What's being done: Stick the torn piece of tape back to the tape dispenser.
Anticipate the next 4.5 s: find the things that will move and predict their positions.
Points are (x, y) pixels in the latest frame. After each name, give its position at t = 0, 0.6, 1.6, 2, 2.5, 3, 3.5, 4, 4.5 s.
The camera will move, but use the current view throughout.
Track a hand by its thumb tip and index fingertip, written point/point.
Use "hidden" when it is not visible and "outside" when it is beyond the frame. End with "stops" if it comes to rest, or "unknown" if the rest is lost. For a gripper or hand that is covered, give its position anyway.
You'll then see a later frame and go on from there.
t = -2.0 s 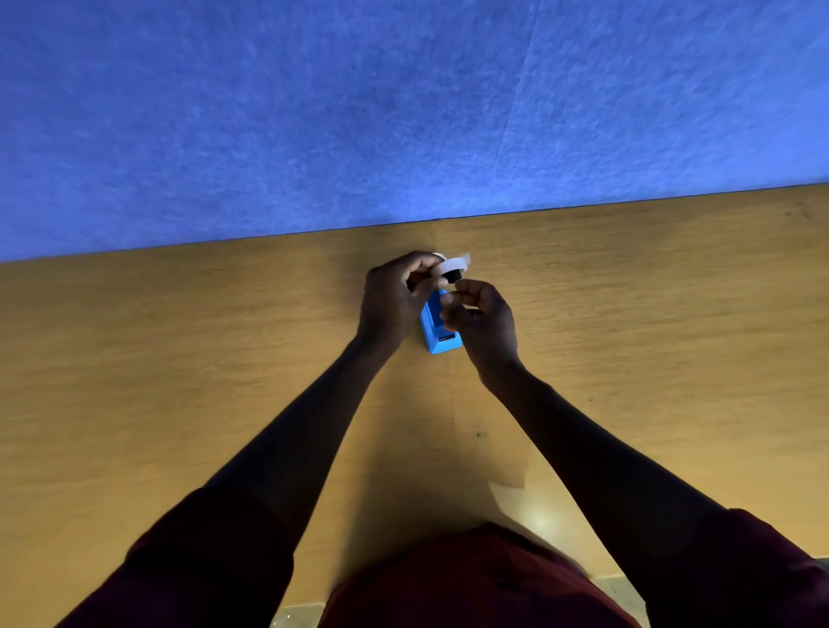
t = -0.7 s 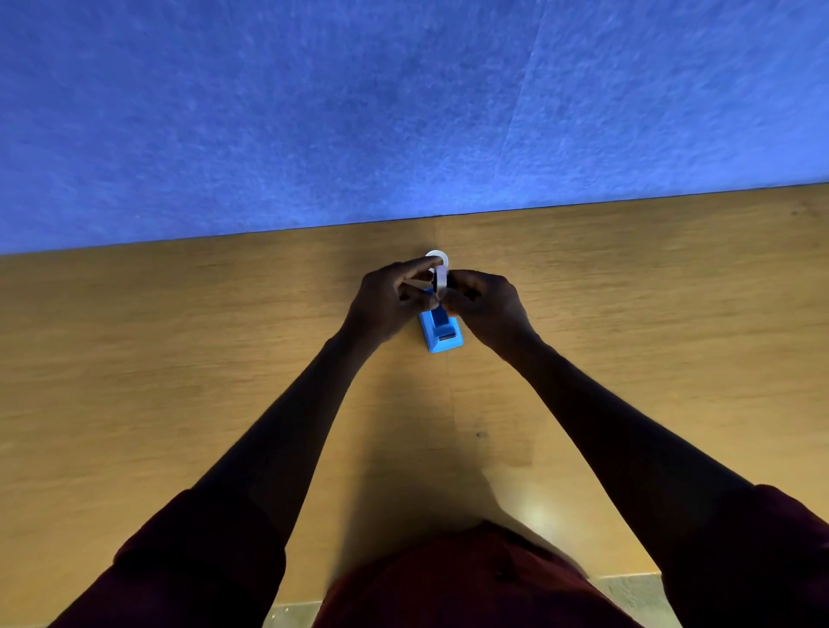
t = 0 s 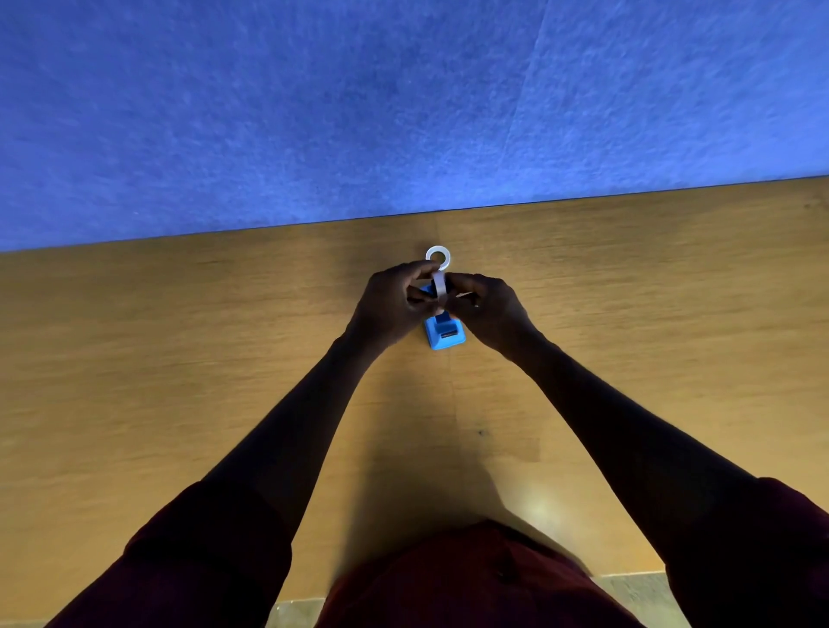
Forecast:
left hand: (446, 309)/(438, 265) (438, 315)/(433, 274) (437, 314)/(439, 274) (430, 332)/(431, 269) (440, 347)/(435, 273) (447, 327)/(437, 278) (442, 311)/(437, 279) stops
right hand: (441, 300)/(438, 284) (448, 350)/(454, 296) (440, 336)/(453, 300) (443, 322)/(453, 279) (440, 306)/(437, 284) (440, 291)/(436, 282) (441, 298)/(443, 292) (442, 292)/(439, 283) (447, 298)/(445, 296)

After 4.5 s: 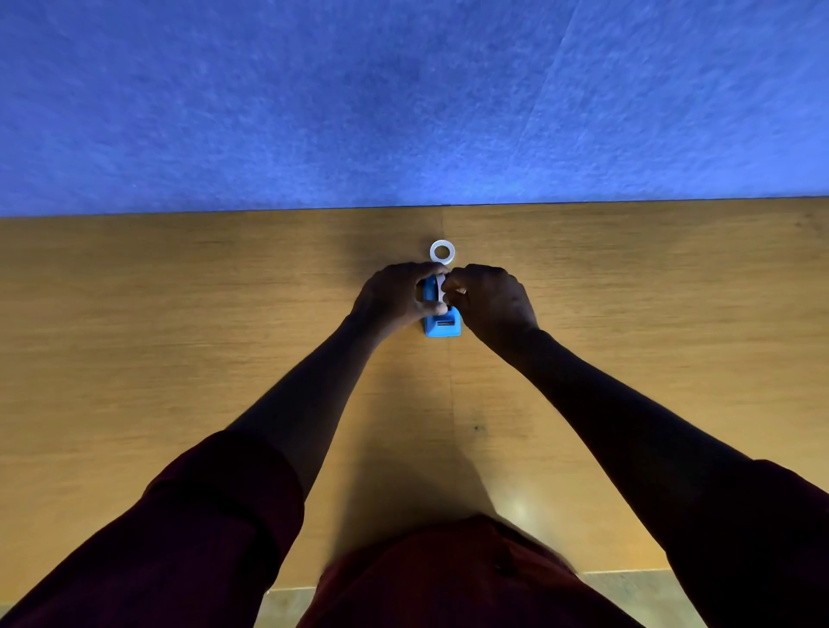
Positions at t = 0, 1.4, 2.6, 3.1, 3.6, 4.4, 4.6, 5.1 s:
left hand: (445, 309)/(442, 268) (443, 332)/(450, 263) (439, 335)/(449, 264) (441, 334)/(449, 263) (441, 333)/(448, 262) (438, 332)/(448, 261) stops
right hand: (452, 292)/(451, 290) (460, 341)/(460, 344) (456, 326)/(454, 321) (451, 331)/(451, 329) (458, 353)/(447, 326) (466, 380)/(449, 327) (468, 383)/(448, 330) (460, 370)/(445, 323)

